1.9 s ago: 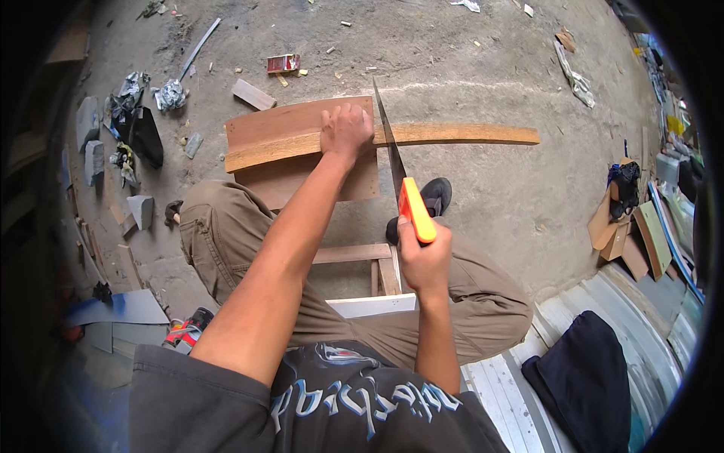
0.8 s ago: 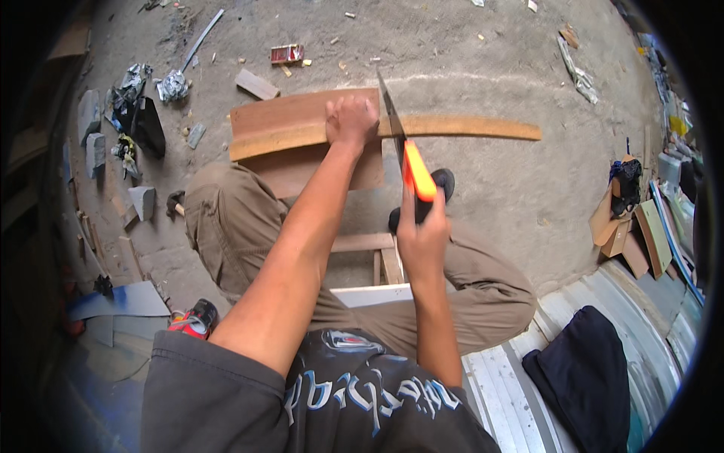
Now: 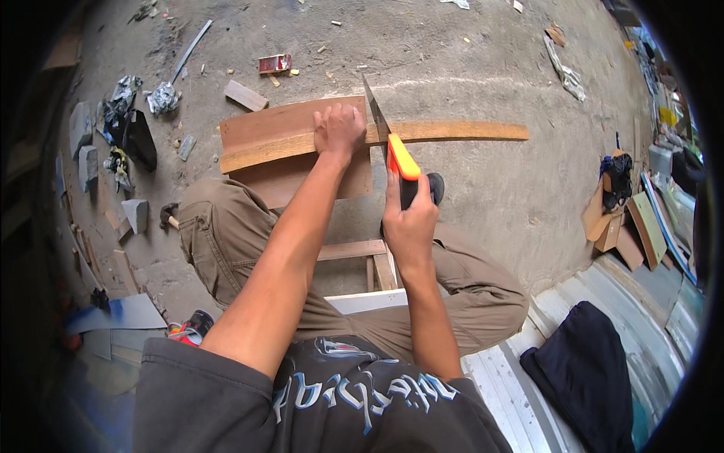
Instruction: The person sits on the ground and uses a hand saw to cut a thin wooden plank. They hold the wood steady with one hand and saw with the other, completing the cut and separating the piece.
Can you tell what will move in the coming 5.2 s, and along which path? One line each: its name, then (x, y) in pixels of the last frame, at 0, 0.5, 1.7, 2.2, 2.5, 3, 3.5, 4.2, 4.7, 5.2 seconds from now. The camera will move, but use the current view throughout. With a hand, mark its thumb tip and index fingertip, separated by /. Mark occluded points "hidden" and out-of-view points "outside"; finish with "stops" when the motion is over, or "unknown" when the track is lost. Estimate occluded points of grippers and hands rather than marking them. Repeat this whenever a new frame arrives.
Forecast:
hand saw with orange and yellow handle: (393, 142) (391, 140) (402, 201) (400, 170) (409, 220) (413, 236) (408, 224) (392, 145) (398, 169) (404, 195)
right hand: (393, 179)/(403, 181) (392, 188)/(402, 187) (401, 249)/(414, 245) (401, 212)/(411, 213) (409, 267)/(420, 261) (413, 280)/(423, 274) (405, 268)/(417, 264) (388, 189)/(398, 190) (395, 212)/(404, 213) (406, 241)/(415, 236)

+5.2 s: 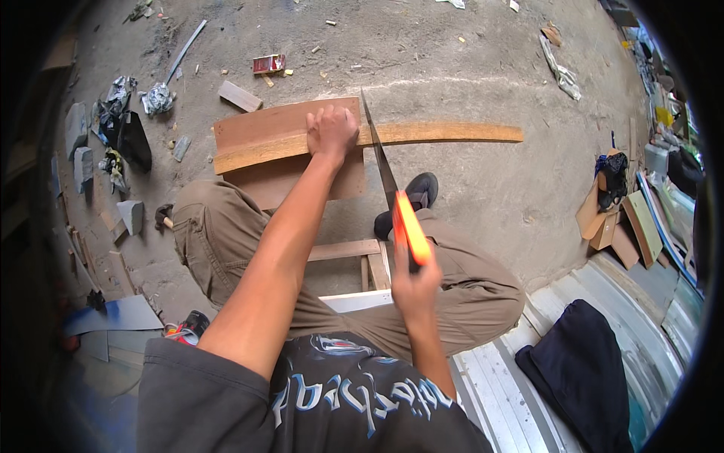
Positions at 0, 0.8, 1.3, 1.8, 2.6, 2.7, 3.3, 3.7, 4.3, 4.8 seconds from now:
hand saw with orange and yellow handle: (398, 199) (388, 146) (385, 144) (390, 170) (390, 155) (390, 166) (437, 191) (462, 199) (380, 141) (382, 131)
thin wooden plank: (291, 146) (293, 143) (292, 144) (289, 143) (293, 139) (291, 141) (291, 132) (284, 135) (282, 248) (268, 181)
left hand: (346, 109)/(342, 117) (352, 112)/(347, 120) (350, 112)/(346, 119) (347, 111)/(343, 119) (349, 107)/(346, 114) (344, 107)/(342, 114) (362, 111)/(350, 112) (336, 131)/(334, 111) (270, 192)/(316, 182) (276, 206)/(265, 181)
right hand: (399, 245)/(408, 240) (386, 181)/(394, 185) (383, 182)/(391, 185) (389, 214)/(396, 216) (390, 191)/(397, 191) (389, 205)/(396, 205) (428, 221)/(437, 213) (441, 222)/(442, 216) (322, 168)/(356, 150) (336, 140)/(367, 131)

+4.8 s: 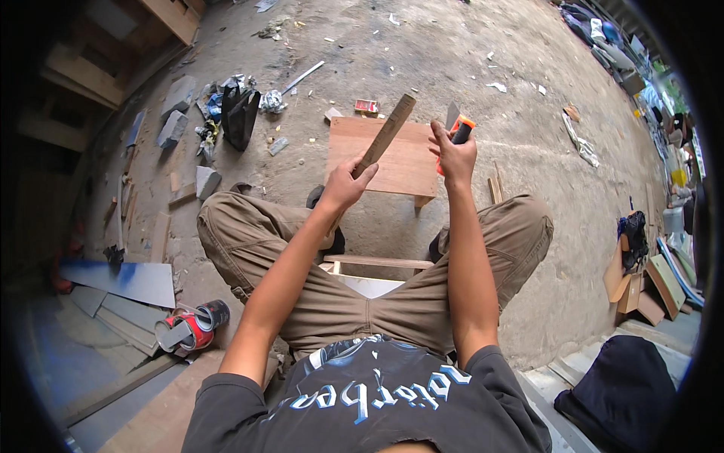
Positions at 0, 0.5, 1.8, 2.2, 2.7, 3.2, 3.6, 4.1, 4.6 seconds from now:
hand saw with orange and yellow handle: (458, 127) (476, 142) (453, 151) (480, 159) (493, 185) (472, 184) (473, 190) stops
thin wooden plank: (374, 152) (422, 169) (382, 175) (386, 175) (409, 141) (415, 155) (430, 169) (433, 176) (436, 177)
left hand: (376, 170)/(369, 156) (409, 192)/(403, 172) (369, 146)/(400, 150) (390, 149)/(401, 156) (405, 154)/(425, 152) (422, 155)/(405, 136) (430, 162)/(418, 143) (436, 152)/(426, 134) (442, 152)/(434, 132)
right hand: (432, 124)/(448, 131) (455, 155)/(465, 156) (426, 182)/(441, 176) (464, 169)/(465, 177) (477, 187)/(478, 198) (459, 195)/(461, 205) (458, 200)/(461, 209) (460, 200)/(459, 207) (451, 199)/(461, 205)

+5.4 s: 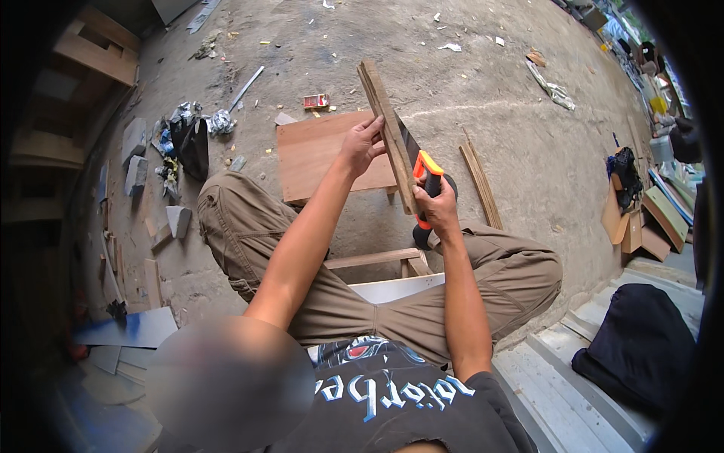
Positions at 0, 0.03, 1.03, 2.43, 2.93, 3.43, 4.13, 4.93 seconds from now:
hand saw with orange and yellow handle: (421, 161) (421, 162) (436, 163) (465, 167) (434, 179) (424, 177) (413, 185) (426, 160)
thin wooden plank: (390, 136) (390, 134) (395, 152) (425, 144) (390, 155) (396, 155) (389, 160) (396, 163)
left hand: (381, 116)/(390, 119) (380, 116)/(389, 119) (384, 127)/(390, 136) (421, 152)/(418, 136) (383, 170)/(384, 165) (376, 159)/(376, 157) (382, 155)/(365, 141) (387, 128)/(375, 110)
right hand: (415, 187)/(421, 181) (415, 187)/(420, 182) (410, 187)/(420, 177) (449, 169)/(451, 176) (405, 189)/(420, 189) (409, 191)/(418, 187) (402, 204)/(410, 195) (418, 184)/(425, 196)

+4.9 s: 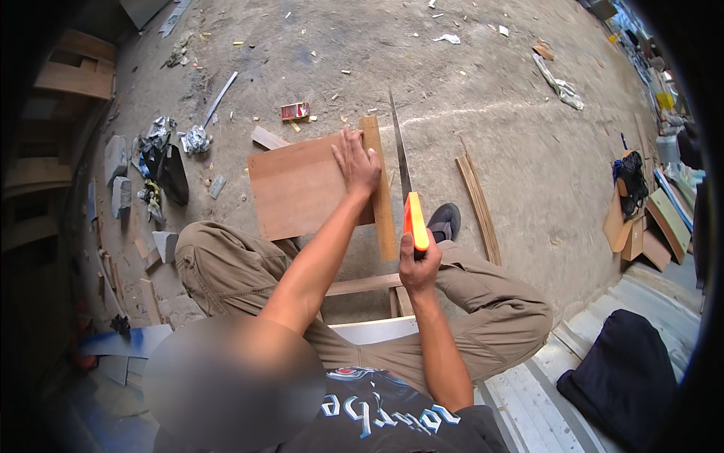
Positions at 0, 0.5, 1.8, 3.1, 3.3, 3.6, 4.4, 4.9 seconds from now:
hand saw with orange and yellow handle: (411, 202) (404, 198) (391, 212) (390, 223) (394, 224) (394, 221) (424, 191) (416, 176)
thin wooden plank: (380, 188) (379, 187) (381, 191) (384, 194) (383, 194) (385, 194) (387, 195) (371, 204)
left hand: (370, 148)/(356, 126) (368, 137)/(355, 116) (369, 139)/(359, 124) (373, 137)/(362, 124) (371, 137)/(363, 125) (369, 137)/(364, 124) (384, 137)/(363, 123) (378, 192)/(369, 160)
right hand: (399, 234)/(408, 243) (396, 236)/(402, 243) (381, 249)/(394, 256) (377, 262)/(389, 268) (383, 263)/(392, 269) (384, 258)/(392, 265) (411, 228)/(412, 236) (385, 208)/(401, 200)

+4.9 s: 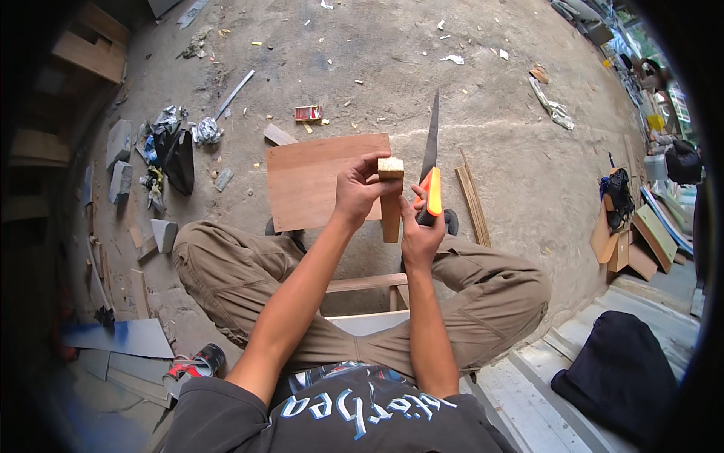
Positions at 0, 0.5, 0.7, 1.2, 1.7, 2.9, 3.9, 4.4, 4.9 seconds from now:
hand saw with orange and yellow handle: (431, 173) (412, 186) (413, 186) (402, 187) (423, 190) (467, 204) (443, 203) (437, 203) (400, 199)
thin wooden plank: (390, 195) (374, 216) (363, 215) (342, 216) (312, 209) (376, 181) (382, 182) stops
left hand: (398, 184)/(391, 156) (374, 219)/(365, 192) (359, 227)/(350, 198) (291, 182)/(302, 154) (219, 188)/(240, 163) (352, 215)/(361, 225) (375, 225)/(375, 245) (388, 161)/(370, 142) (377, 121)/(369, 117)
right hand: (403, 200)/(416, 194) (384, 223)/(397, 218) (375, 227)/(393, 223) (382, 228)/(394, 221) (408, 214)/(420, 211) (443, 207)/(450, 208) (421, 212)/(432, 209) (419, 220)/(426, 212) (390, 229)/(394, 236)

